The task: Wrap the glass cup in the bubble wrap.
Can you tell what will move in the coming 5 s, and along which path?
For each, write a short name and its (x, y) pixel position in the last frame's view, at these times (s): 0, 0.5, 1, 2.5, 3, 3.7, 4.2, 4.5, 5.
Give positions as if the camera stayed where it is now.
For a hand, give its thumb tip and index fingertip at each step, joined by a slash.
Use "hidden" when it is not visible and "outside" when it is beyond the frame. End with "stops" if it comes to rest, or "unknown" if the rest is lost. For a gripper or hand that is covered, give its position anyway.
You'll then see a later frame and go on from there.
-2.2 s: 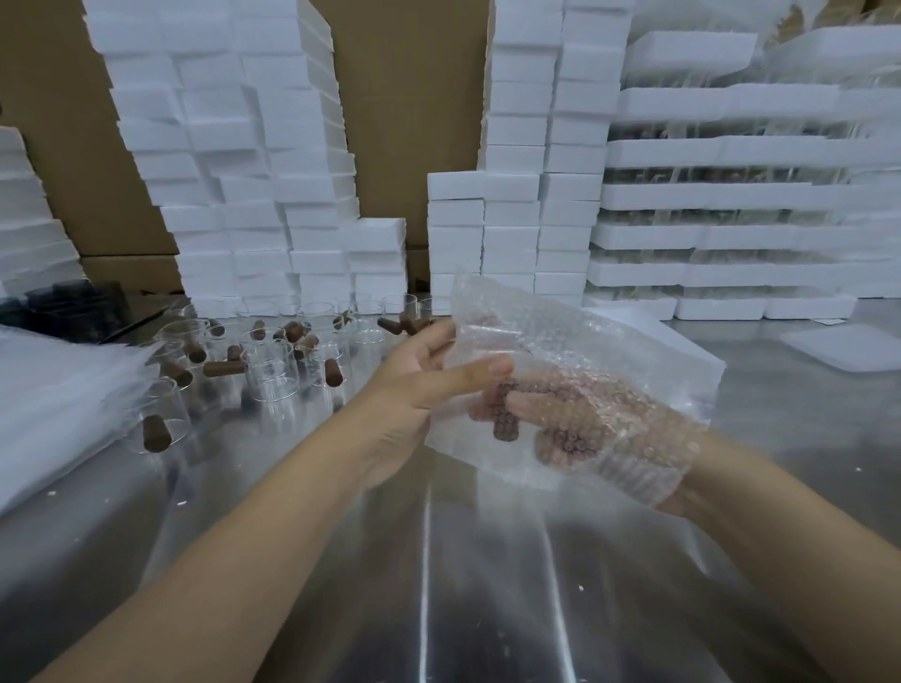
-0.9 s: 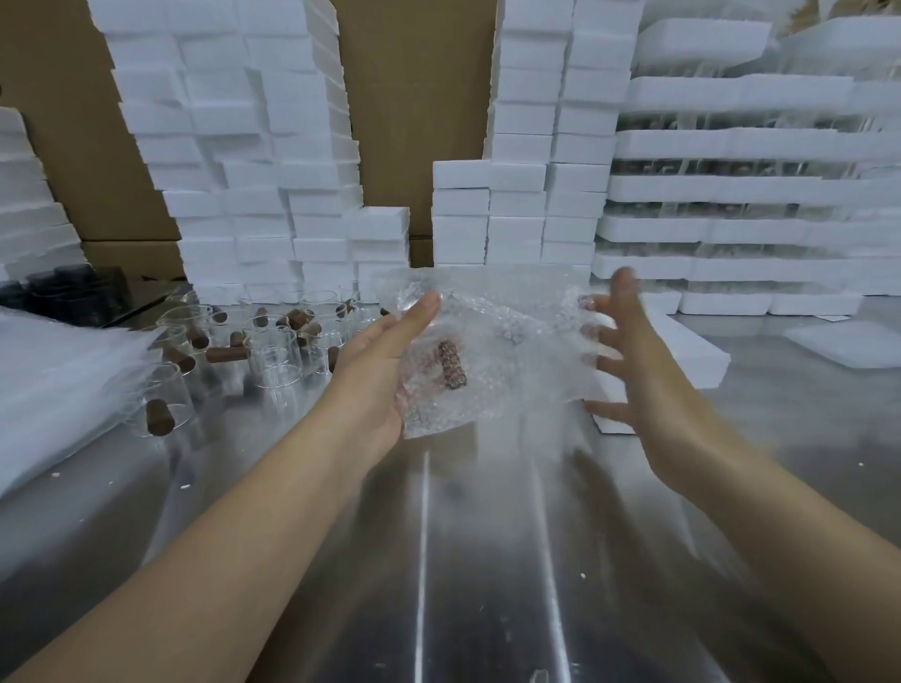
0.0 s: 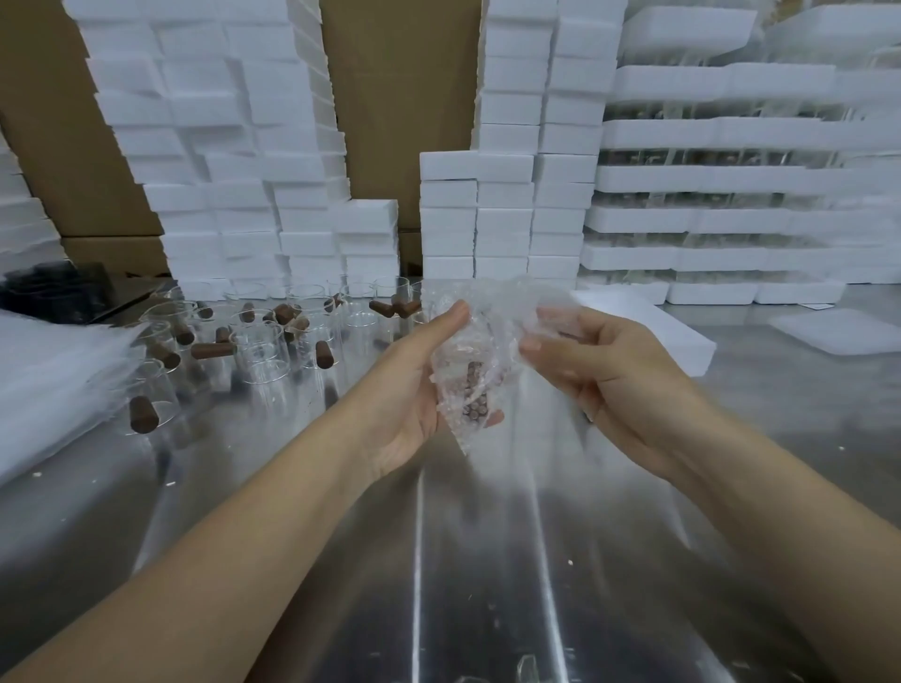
glass cup with wooden handle: (470, 352) (466, 363) (476, 374) (472, 376) (462, 370) (431, 361) (392, 300) (381, 280) (444, 356)
bubble wrap bag: (496, 352) (491, 363) (489, 375) (474, 379) (463, 377) (442, 364) (403, 298) (397, 274) (452, 356)
white foam box tray: (648, 330) (648, 330) (648, 330) (648, 330) (648, 330) (648, 330) (550, 291) (451, 374) (468, 413)
left hand: (473, 310)/(499, 321) (478, 320)/(503, 342) (487, 328)/(523, 356) (484, 326)/(498, 352) (458, 325)/(498, 331) (434, 317)/(443, 327) (391, 271)/(391, 293) (419, 263)/(393, 248) (474, 391)/(444, 327)
right hand: (525, 350)/(524, 314) (500, 379)/(513, 368) (518, 373)/(505, 377) (495, 414)/(462, 389) (488, 380)/(492, 325) (591, 319)/(593, 295) (594, 331)/(586, 311) (533, 402)/(518, 392) (539, 424)/(531, 414)

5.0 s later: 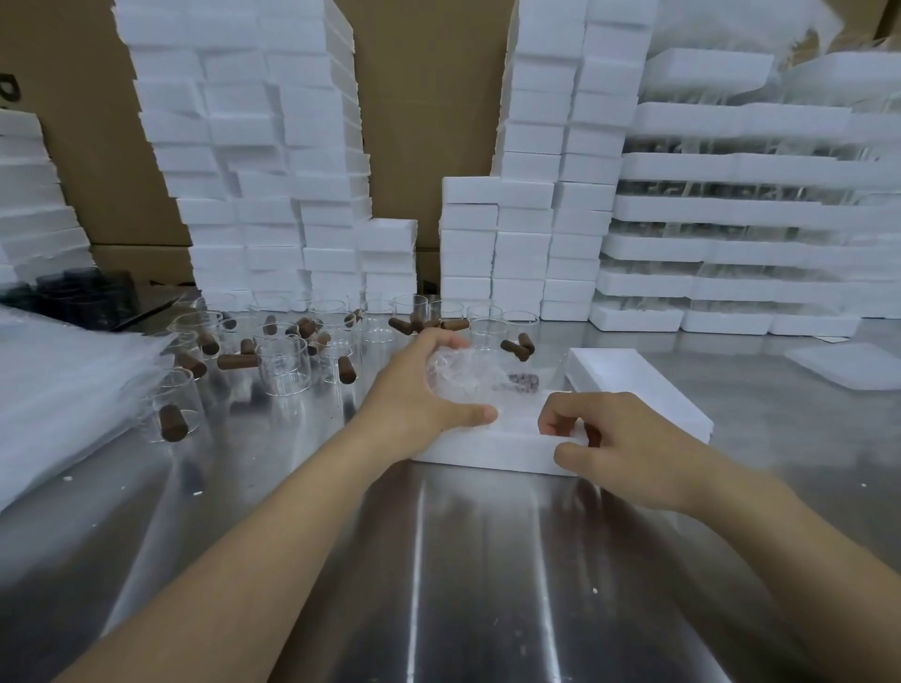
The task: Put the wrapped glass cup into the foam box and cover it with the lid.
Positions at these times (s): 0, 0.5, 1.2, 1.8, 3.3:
white foam lid: (638, 386) (638, 386) (624, 387) (530, 366) (509, 391)
left hand: (497, 413)/(468, 349) (496, 413)/(476, 361) (492, 418)/(484, 376) (497, 359)/(476, 300) (460, 360)/(454, 356)
right hand: (562, 449)/(554, 438) (566, 443)/(559, 436) (601, 407)/(627, 411) (620, 324)/(607, 349) (580, 366)/(574, 359)

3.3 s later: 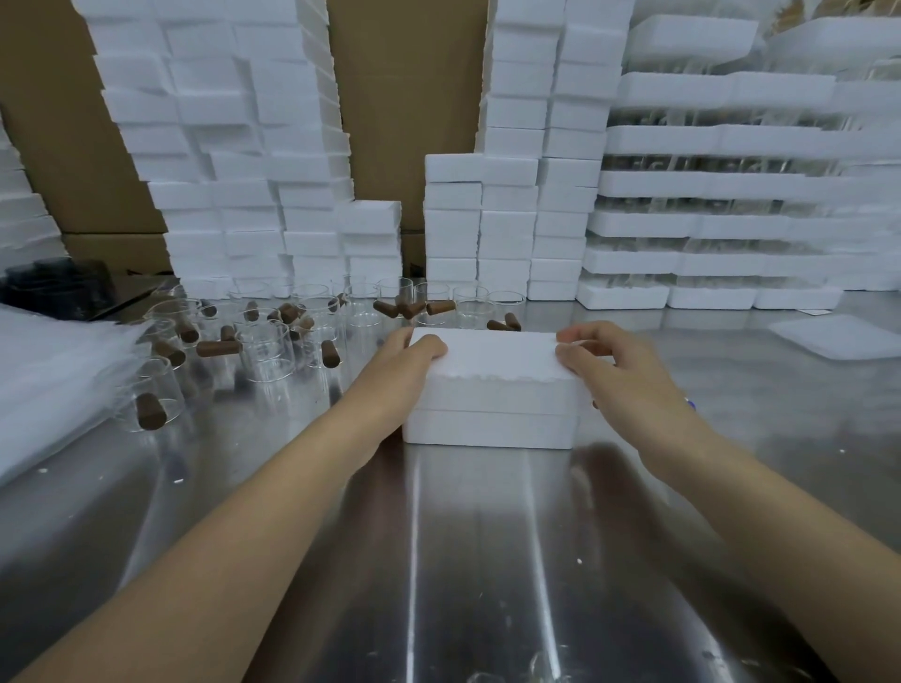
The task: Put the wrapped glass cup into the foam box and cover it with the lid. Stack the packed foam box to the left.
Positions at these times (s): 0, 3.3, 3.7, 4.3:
white foam box tray: (490, 427) hidden hidden (451, 144)
white foam lid: (493, 369) hidden hidden (450, 113)

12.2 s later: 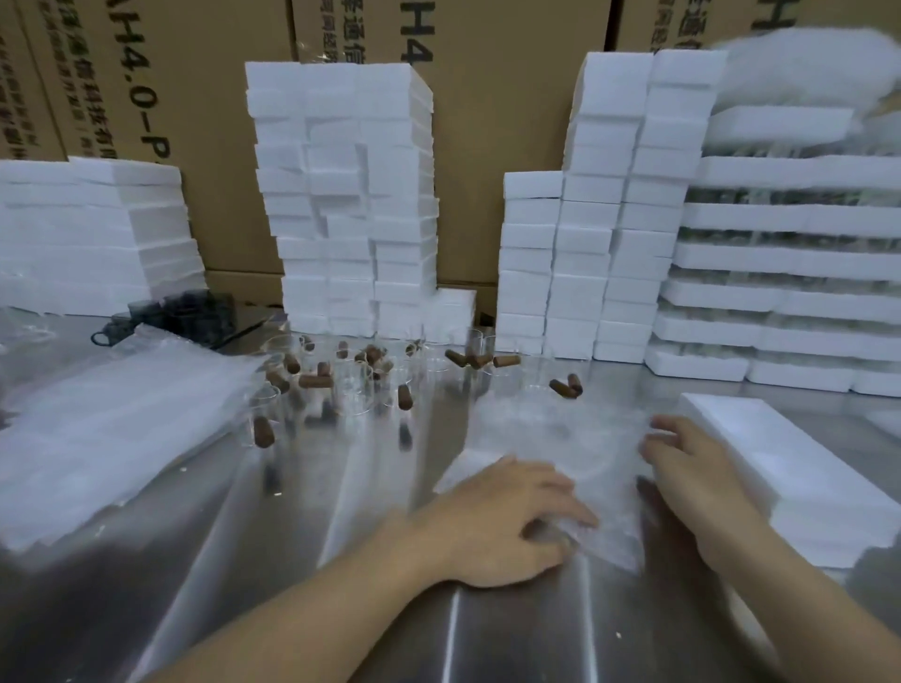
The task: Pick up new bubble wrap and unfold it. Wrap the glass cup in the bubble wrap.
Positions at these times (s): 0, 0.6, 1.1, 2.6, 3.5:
bubble wrap bag: (552, 465) (527, 472) (504, 457) (496, 448) (496, 448)
glass cup with wooden handle: (539, 379) (539, 379) (539, 379) (535, 389) (604, 316)
left hand: (567, 525)/(598, 503) (491, 482)/(518, 463) (520, 471)/(511, 472) (499, 465)/(502, 474) (514, 478)/(510, 480)
right hand: (648, 444)/(639, 426) (584, 463)/(589, 453) (572, 468)/(583, 448) (571, 414)/(574, 411) (622, 363)/(585, 372)

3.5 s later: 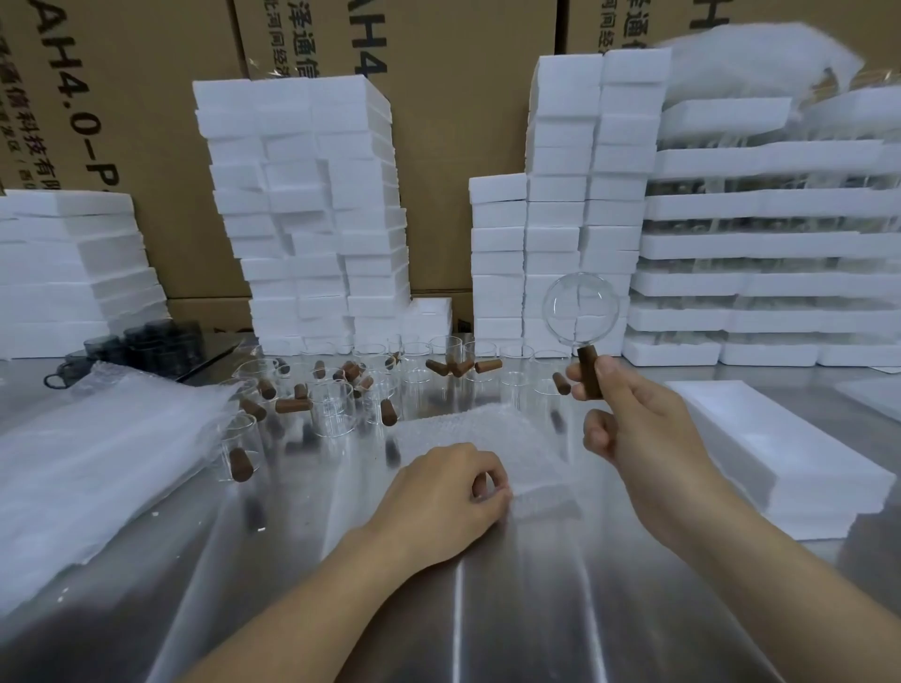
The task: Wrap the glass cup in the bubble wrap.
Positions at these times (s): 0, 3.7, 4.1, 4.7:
bubble wrap bag: (490, 456) (586, 468) (535, 428) (522, 430)
glass cup with wooden handle: (581, 311) (516, 411) (466, 386) (454, 398)
left hand: (507, 484)/(503, 487) (527, 416)/(479, 365) (484, 374)/(465, 360) (465, 364)/(440, 357)

